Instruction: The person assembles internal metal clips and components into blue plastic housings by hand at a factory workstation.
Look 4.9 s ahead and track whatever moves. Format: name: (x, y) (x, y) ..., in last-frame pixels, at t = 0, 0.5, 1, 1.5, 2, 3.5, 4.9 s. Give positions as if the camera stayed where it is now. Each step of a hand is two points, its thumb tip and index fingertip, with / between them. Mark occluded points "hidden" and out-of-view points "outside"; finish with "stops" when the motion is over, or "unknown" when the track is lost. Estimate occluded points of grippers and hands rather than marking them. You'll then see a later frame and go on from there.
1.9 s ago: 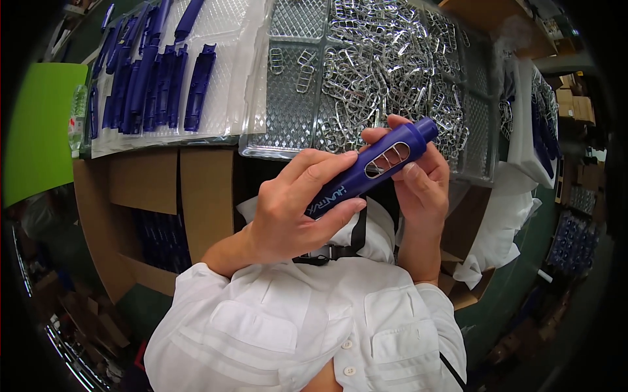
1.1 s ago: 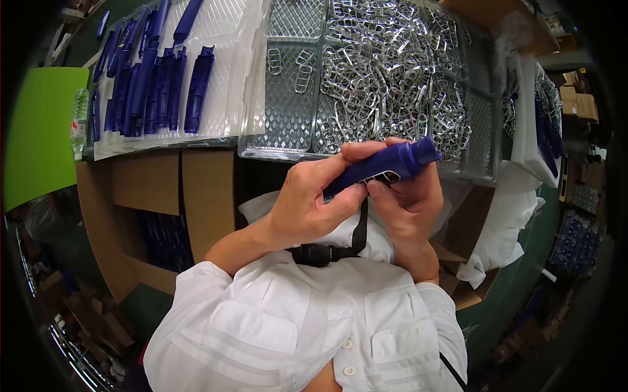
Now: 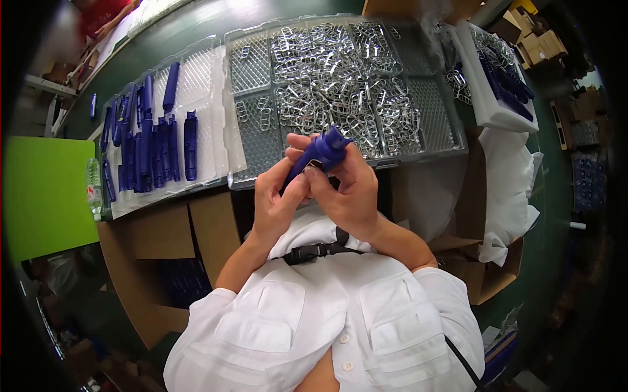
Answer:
blue plastic housing: (314, 159) (321, 164) (360, 141) (281, 121) (269, 139) (304, 167) (326, 162)
chrome oval clip: (313, 165) (319, 163) (372, 149) hidden hidden hidden hidden
chrome oval clip: hidden hidden hidden hidden hidden (295, 169) (321, 165)
left hand: (303, 174)/(313, 159) (309, 163)/(316, 169) (350, 130)/(362, 143) (261, 122)/(297, 119) (246, 140)/(281, 128) (290, 193)/(307, 168) (320, 171)/(327, 180)
right hand: (308, 167)/(311, 146) (328, 176)/(322, 152) (380, 148)/(374, 142) (505, 48)/(512, 50) (381, 79)/(385, 73) (314, 156)/(311, 148) (326, 160)/(326, 148)

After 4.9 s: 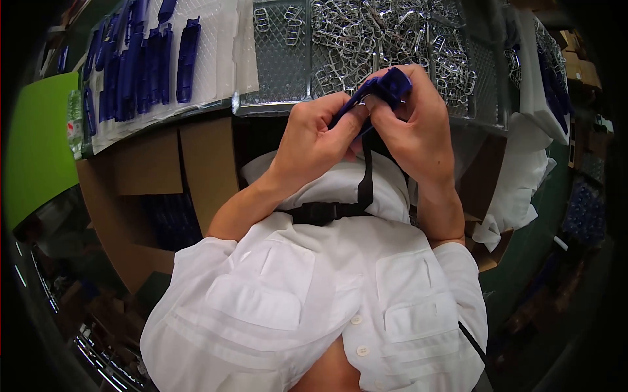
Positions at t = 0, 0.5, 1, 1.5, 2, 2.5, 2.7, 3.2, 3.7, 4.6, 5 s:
blue plastic housing: (371, 101) (393, 112) (386, 123) (378, 105) outside outside outside outside (409, 103) (414, 114) (415, 112)
chrome oval clip: (364, 103) (385, 99) (403, 114) (393, 96) outside hidden hidden outside (433, 79) (430, 100) (424, 104)
left hand: (362, 110)/(367, 123) (353, 132)/(367, 99) (369, 161)/(362, 102) (350, 147)/(342, 93) outside outside outside outside (379, 146)/(376, 69) (399, 168)/(386, 110) (386, 168)/(403, 119)
right hand: (372, 98)/(376, 83) (411, 103)/(411, 59) (434, 123)/(412, 54) (424, 100)/(400, 39) (415, 89)/(413, 52) (428, 105)/(424, 86) (428, 97)/(425, 78) (429, 94)/(428, 67) (474, 84)/(441, 36) (466, 92)/(429, 44) (462, 95)/(426, 47)

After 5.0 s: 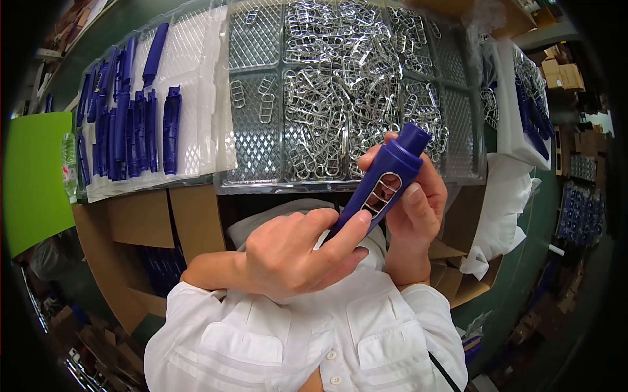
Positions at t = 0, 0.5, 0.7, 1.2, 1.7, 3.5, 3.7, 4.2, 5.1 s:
blue plastic housing: (378, 191) (367, 187) (342, 159) (80, 45) stops
blue plastic housing: hidden hidden hidden hidden hidden (232, 197) (289, 173) (317, 178) (323, 159)
chrome oval clip: (381, 195) (367, 189) (346, 145) hidden hidden hidden hidden hidden hidden
chrome oval clip: hidden hidden hidden hidden hidden (367, 123) (374, 174) (353, 176) (335, 189)
left hand: (349, 247)/(357, 216) (340, 236)/(341, 201) (320, 197)/(310, 150) outside (197, 280)/(188, 274) (203, 202)/(230, 178) (252, 173)/(296, 159) (292, 188)/(322, 159) (316, 187)/(329, 170)
right hand: (416, 188)/(387, 131) (403, 179)/(377, 127) (393, 168)/(380, 124) (396, 168)/(396, 139) (342, 113)/(318, 100) (380, 128)/(376, 117) (381, 168)/(384, 153) (352, 177)/(353, 171) (397, 153)/(400, 138)

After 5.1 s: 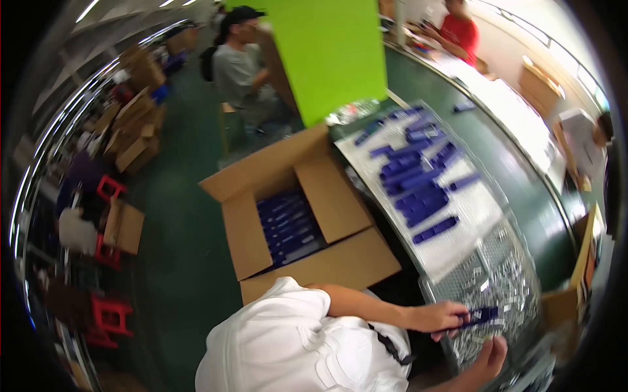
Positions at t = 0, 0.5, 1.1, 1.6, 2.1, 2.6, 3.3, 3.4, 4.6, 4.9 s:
blue plastic housing: (469, 318) (439, 333) (438, 331) (437, 336) (439, 332) (421, 351) (499, 188) (502, 169) (502, 169) hidden
chrome oval clip: (465, 331) (468, 327) (462, 327) (459, 331) (456, 326) (461, 346) hidden hidden hidden hidden
left hand: (457, 324)/(463, 324) (442, 330)/(462, 327) (441, 329)/(459, 327) (450, 334)/(453, 335) (452, 328)/(446, 330) (436, 347)/(463, 330) (530, 192)/(526, 181) (529, 163)/(527, 150) (296, 241)/(297, 230) (277, 230)/(275, 225)
right hand: (488, 341)/(494, 337) (475, 330)/(481, 329) (471, 330)/(476, 333) (469, 329)/(480, 324) (462, 328)/(469, 326) (465, 346)/(477, 338) (474, 338)/(481, 331) (476, 337)/(483, 331) (491, 325)/(493, 320) (483, 328)/(487, 323)

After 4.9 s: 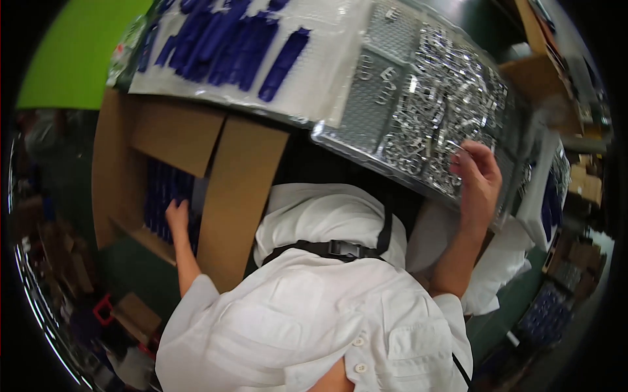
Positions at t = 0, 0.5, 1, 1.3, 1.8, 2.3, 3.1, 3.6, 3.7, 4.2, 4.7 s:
blue plastic housing: hidden (286, 150) (436, 182) (444, 194) (434, 186) (432, 183) (443, 208) (447, 204) (446, 204) (448, 185) (454, 166)
chrome oval clip: (457, 150) (469, 169) (456, 223) (447, 201) (432, 188) (428, 186) (451, 213) (454, 208) (454, 207) (457, 188) (464, 169)
left hand: (182, 200)/(179, 197) (253, 137)/(307, 137) (425, 211)/(430, 186) (428, 223)/(431, 193) (421, 214)/(425, 185) (423, 185)/(419, 193) (410, 220)/(437, 186) (411, 217)/(437, 186) (412, 217)/(437, 187) (422, 206)/(443, 173) (423, 195)/(437, 157)
right hand: (464, 153)/(466, 143) (481, 170)/(484, 160) (468, 225)/(484, 221) (460, 203)/(470, 197) (448, 183)/(461, 181) (436, 180)/(451, 165) (456, 208)/(478, 199) (459, 197)/(480, 189) (459, 195)/(479, 187) (467, 186)/(478, 159) (468, 192)/(475, 159)

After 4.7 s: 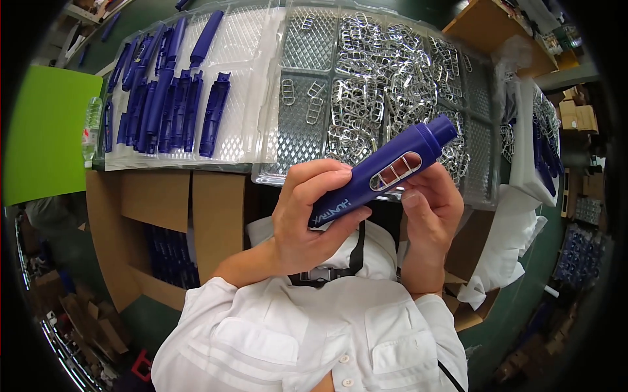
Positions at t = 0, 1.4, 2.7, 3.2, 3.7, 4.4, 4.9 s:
blue plastic housing: (383, 171) (384, 183) (391, 170) (409, 157) (323, 170) (320, 164) (380, 154)
chrome oval clip: (395, 171) (385, 194) (389, 175) (406, 163) hidden hidden hidden
chrome oval clip: hidden hidden hidden hidden hidden (432, 121) (408, 198)
left hand: (362, 210)/(349, 173) (367, 205)/(363, 192) (376, 185)/(380, 180) (391, 163)/(396, 149) (304, 160)/(339, 157) (306, 155)/(340, 145) (397, 168)/(398, 141)
right hand: (408, 194)/(408, 154) (383, 190)/(386, 154) (397, 187)/(391, 147) (436, 166)/(433, 149) (544, 113)/(546, 108) (435, 126)/(438, 121) (408, 189)/(415, 177)

